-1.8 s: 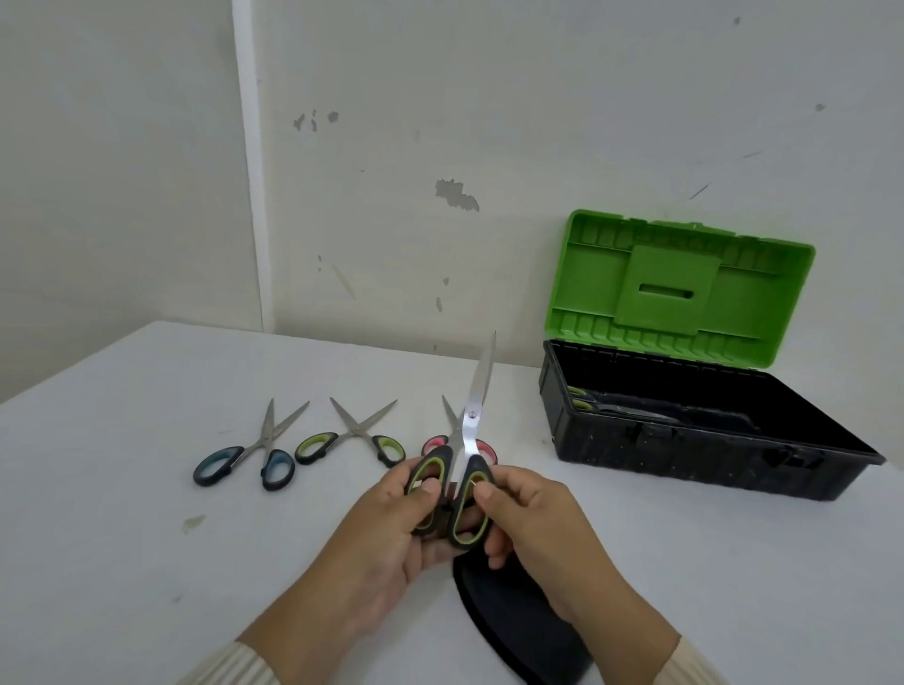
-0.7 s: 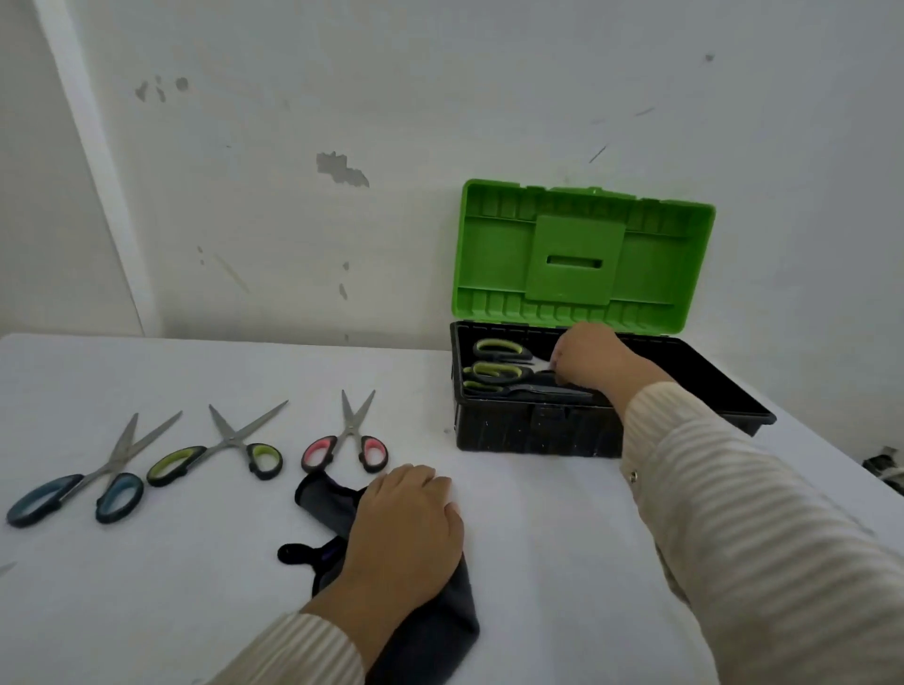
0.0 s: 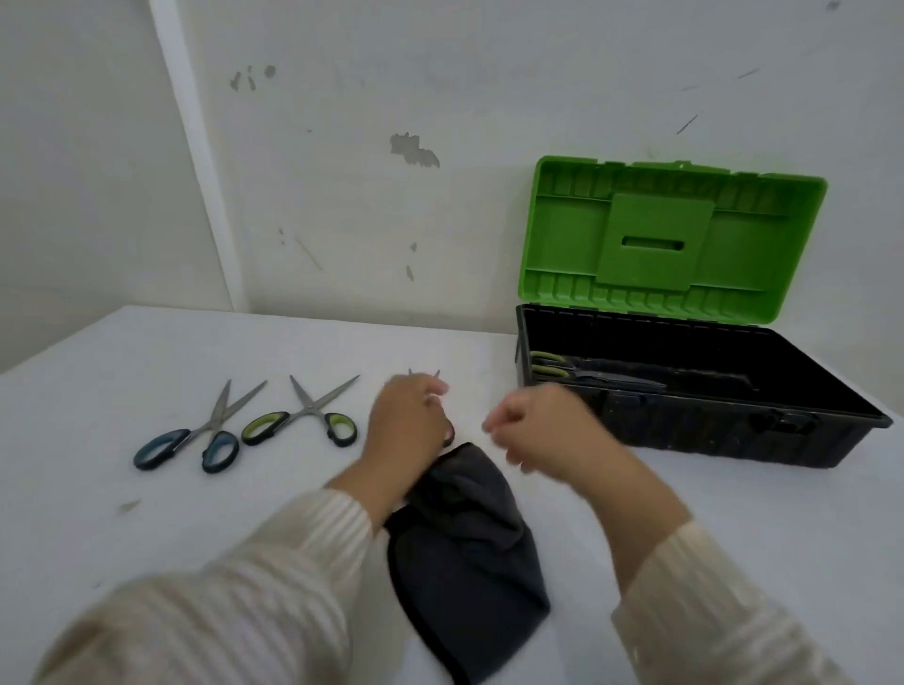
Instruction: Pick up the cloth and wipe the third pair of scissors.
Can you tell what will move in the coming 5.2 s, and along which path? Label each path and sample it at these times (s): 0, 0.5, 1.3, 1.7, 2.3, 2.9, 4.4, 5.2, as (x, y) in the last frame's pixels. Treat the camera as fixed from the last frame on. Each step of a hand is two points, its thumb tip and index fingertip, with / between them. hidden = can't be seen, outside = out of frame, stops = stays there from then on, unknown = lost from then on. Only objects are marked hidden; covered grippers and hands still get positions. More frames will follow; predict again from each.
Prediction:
red-handled scissors: (435, 417) (409, 393) (355, 466) (388, 510) (389, 503) (373, 494) (391, 484) (386, 491)
dark grey and purple cloth: (466, 558) (450, 552) (452, 566) (449, 583) (449, 584) (473, 557) (461, 578) (477, 553)
left hand: (428, 399)/(442, 388) (397, 394)/(396, 399) (346, 476)/(342, 489) (378, 507)/(360, 530) (374, 502)/(359, 523) (362, 498)/(344, 518) (379, 497)/(374, 524) (374, 494)/(371, 522)
right hand: (497, 437)/(478, 443) (429, 474)/(439, 467) (395, 481)/(397, 477) (389, 461)/(388, 457) (395, 466)/(389, 465) (465, 437)/(444, 427) (395, 475)/(388, 464) (471, 425)/(462, 421)

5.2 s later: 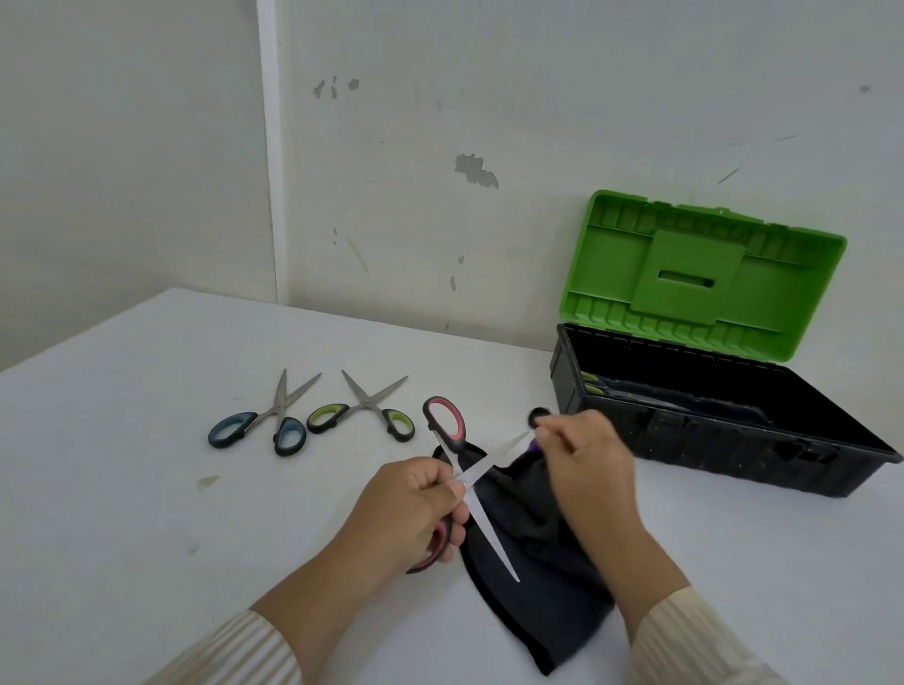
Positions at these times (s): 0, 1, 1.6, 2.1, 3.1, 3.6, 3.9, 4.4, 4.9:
red-handled scissors: (463, 483) (452, 451) (457, 473) (473, 488) (465, 476) (429, 443) (464, 472) stops
dark grey and purple cloth: (534, 551) (534, 572) (533, 557) (518, 577) (535, 574) (527, 569) (538, 554) (523, 577) (532, 557)
left hand: (458, 485)/(462, 508) (441, 460)/(441, 455) (450, 478)/(450, 500) (468, 486)/(458, 510) (451, 469)/(455, 485) (434, 452)/(451, 461) (457, 472)/(470, 493) (448, 483)/(465, 505) (448, 478)/(464, 507)
right hand: (542, 428)/(533, 424) (497, 448)/(494, 496) (550, 431)/(542, 436) (485, 458)/(477, 457) (490, 486)/(490, 506) (485, 480)/(472, 481) (537, 442)/(522, 425) (478, 469)/(464, 463) (524, 438)/(512, 430)

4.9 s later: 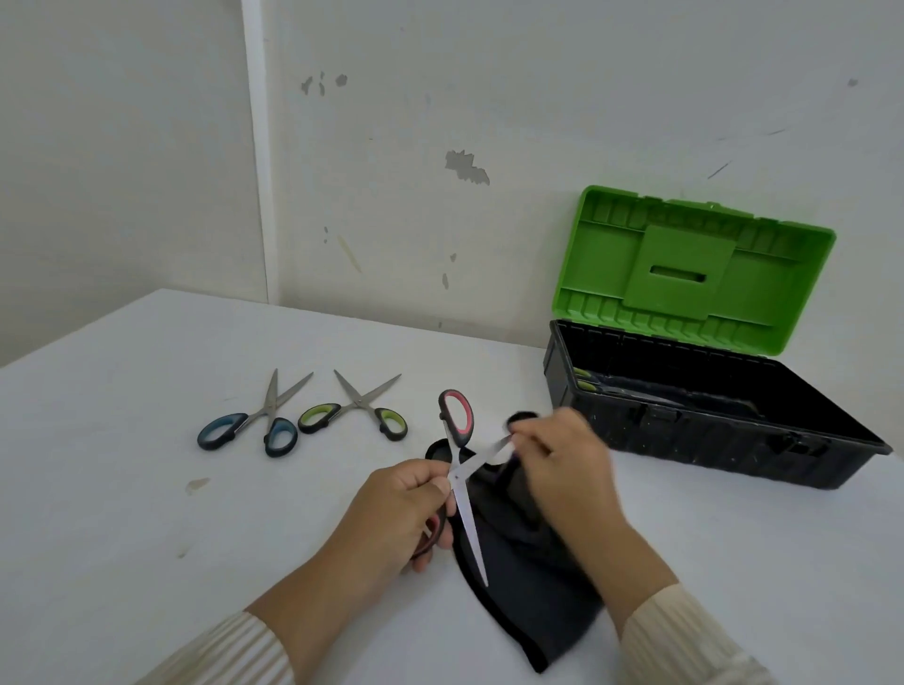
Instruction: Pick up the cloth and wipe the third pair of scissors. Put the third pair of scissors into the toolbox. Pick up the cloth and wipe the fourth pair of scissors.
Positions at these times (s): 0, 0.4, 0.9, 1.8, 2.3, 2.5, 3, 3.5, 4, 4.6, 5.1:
red-handled scissors: (456, 476) (455, 469) (392, 416) (466, 427) (592, 424) (694, 454) (803, 349) (733, 392) (729, 398) (724, 405) (724, 405)
smaller green-handled scissors: (359, 404) (359, 404) (359, 404) (359, 404) (359, 404) (359, 404) (359, 404) (359, 404) (359, 404) (359, 403) (381, 387)
dark grey and purple cloth: (525, 554) (515, 570) (519, 537) (519, 537) (519, 537) (519, 537) (519, 537) (519, 537) (519, 537) (516, 552) (518, 519)
left hand: (440, 477)/(457, 505) (439, 475)/(455, 494) (397, 418)/(412, 419) (447, 459)/(472, 450) (542, 478)/(546, 439) (638, 494)/(619, 438) (683, 499)/(658, 466) (680, 491)/(657, 455) (660, 484)/(646, 453) (338, 419)/(337, 395) (355, 406)/(369, 407)
right hand: (517, 435)/(504, 427) (472, 459)/(461, 448) (418, 504)/(414, 485) (478, 468)/(460, 473) (581, 404)/(576, 425) (683, 435)/(671, 450) (787, 336)/(786, 350) (736, 396)/(732, 396) (701, 363)/(682, 353) (516, 463)/(498, 451) (536, 441)/(514, 431)

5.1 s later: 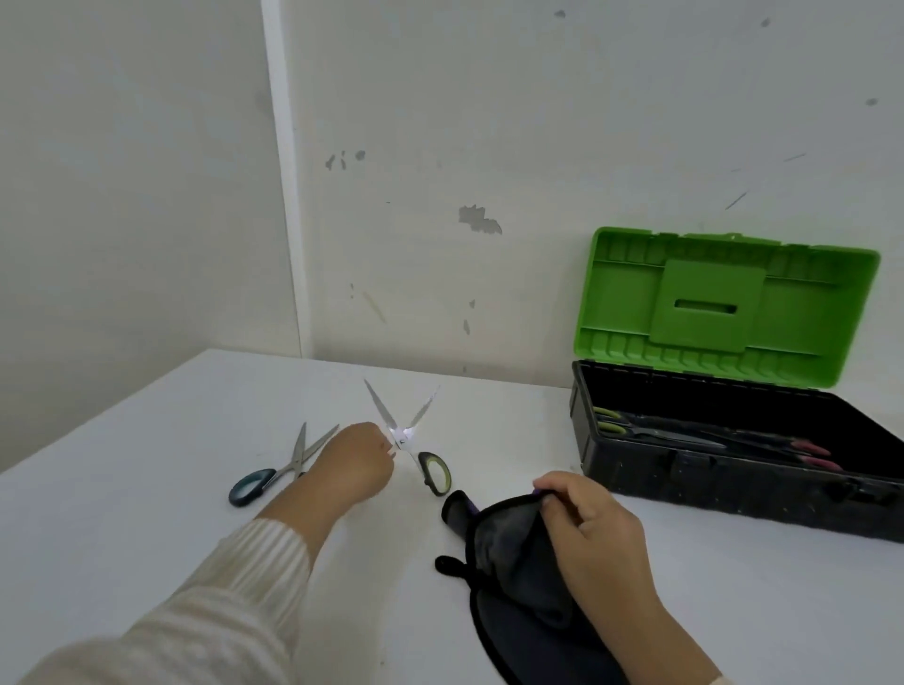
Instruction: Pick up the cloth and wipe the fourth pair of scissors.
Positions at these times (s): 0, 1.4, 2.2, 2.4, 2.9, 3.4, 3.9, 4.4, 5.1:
smaller green-handled scissors: (401, 439) (487, 544) (467, 517) (477, 501) (447, 482) (474, 508) stops
dark grey and purple cloth: (530, 586) (516, 599) (534, 616) (533, 612) (532, 609) (515, 608) (514, 609) (511, 605) (502, 602)
left hand: (374, 461)/(388, 461) (474, 534)/(460, 560) (456, 516)/(446, 538) (438, 493)/(461, 509) (440, 490)/(448, 496) (461, 536)/(474, 532) (459, 532)/(473, 527) (458, 530)/(470, 524) (454, 525)/(465, 521)
right hand: (551, 498)/(526, 487) (502, 504)/(488, 504) (480, 541)/(480, 558) (485, 525)/(486, 549) (488, 548)/(472, 523) (488, 508)/(472, 500) (491, 506)/(476, 502) (503, 503)/(488, 508) (482, 506)/(471, 506)

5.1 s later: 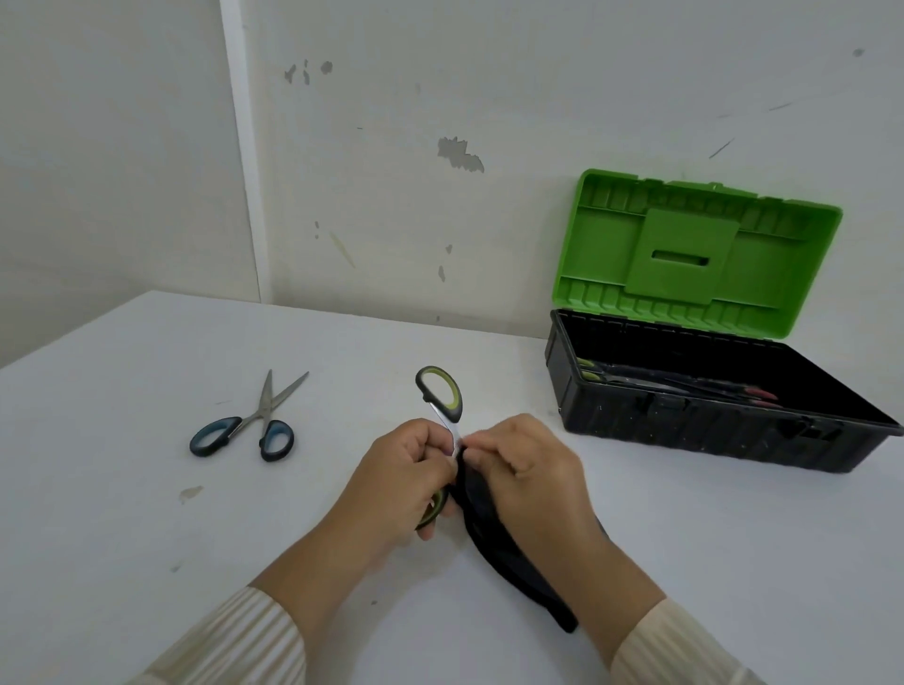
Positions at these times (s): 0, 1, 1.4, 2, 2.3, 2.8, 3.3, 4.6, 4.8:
smaller green-handled scissors: (458, 445) (447, 425) (445, 451) (461, 465) (458, 466) (470, 470) (459, 465) (467, 466) (467, 466)
dark grey and purple cloth: (501, 537) (531, 543) (541, 528) (508, 551) (504, 548) (543, 522) (540, 524) (525, 549) (525, 550)
left hand: (444, 467)/(456, 462) (433, 434)/(426, 420) (446, 452)/(446, 480) (464, 469)/(443, 499) (466, 469)/(442, 498) (470, 471)/(440, 501) (458, 465)/(442, 500) (455, 472)/(464, 499) (455, 470)/(464, 497)
right hand: (474, 447)/(463, 447) (496, 457)/(495, 441) (545, 422)/(545, 400) (477, 449)/(465, 451) (476, 456)/(461, 460) (574, 400)/(566, 393) (557, 427)/(537, 417) (497, 439)/(479, 435) (489, 430)/(472, 425)

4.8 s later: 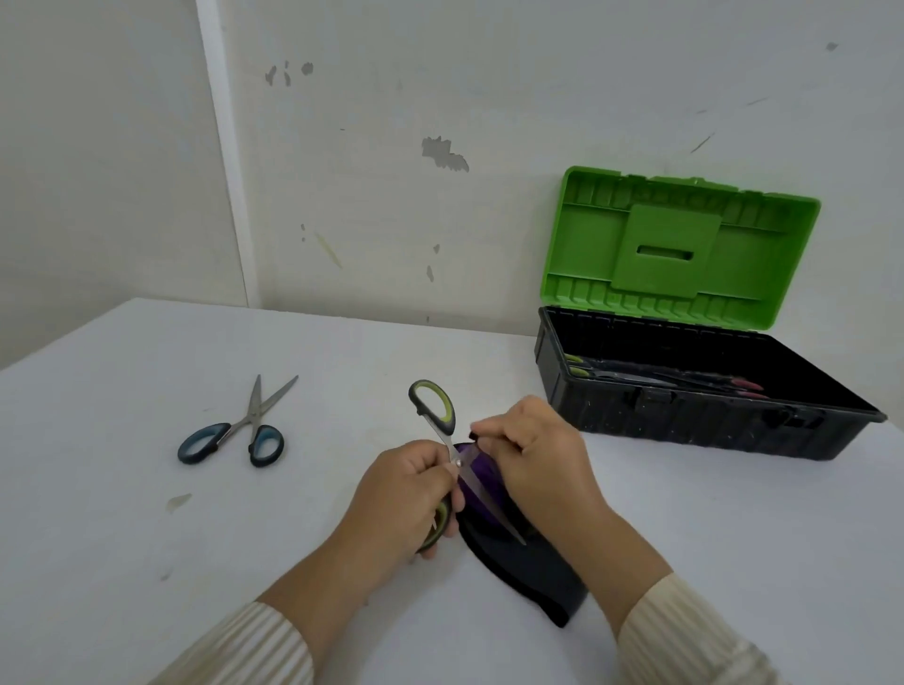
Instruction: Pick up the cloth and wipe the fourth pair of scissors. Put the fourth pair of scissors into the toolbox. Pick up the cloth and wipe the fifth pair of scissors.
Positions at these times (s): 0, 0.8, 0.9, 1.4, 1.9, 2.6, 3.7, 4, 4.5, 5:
smaller green-handled scissors: (456, 463) (447, 450) (450, 454) (410, 421) (420, 411) (475, 414) (766, 320) (721, 383) hidden hidden
dark grey and purple cloth: (516, 544) (505, 543) (506, 539) (508, 538) (519, 515) (519, 515) (519, 515) (519, 515) (519, 515) (504, 520)
left hand: (445, 468)/(454, 494) (439, 458)/(448, 477) (440, 461)/(447, 483) (401, 436)/(414, 452) (414, 418)/(420, 417) (470, 462)/(484, 479) (693, 488)/(652, 440) (691, 484)/(650, 434) (641, 446)/(648, 429) (266, 427)/(256, 408)
right hand: (477, 427)/(460, 422) (474, 442)/(459, 441) (483, 429)/(470, 422) (470, 455)/(455, 461) (437, 468)/(424, 473) (491, 445)/(482, 467) (763, 320)/(759, 319) (712, 388)/(708, 391) (677, 346)/(664, 349) (459, 484)/(472, 481)

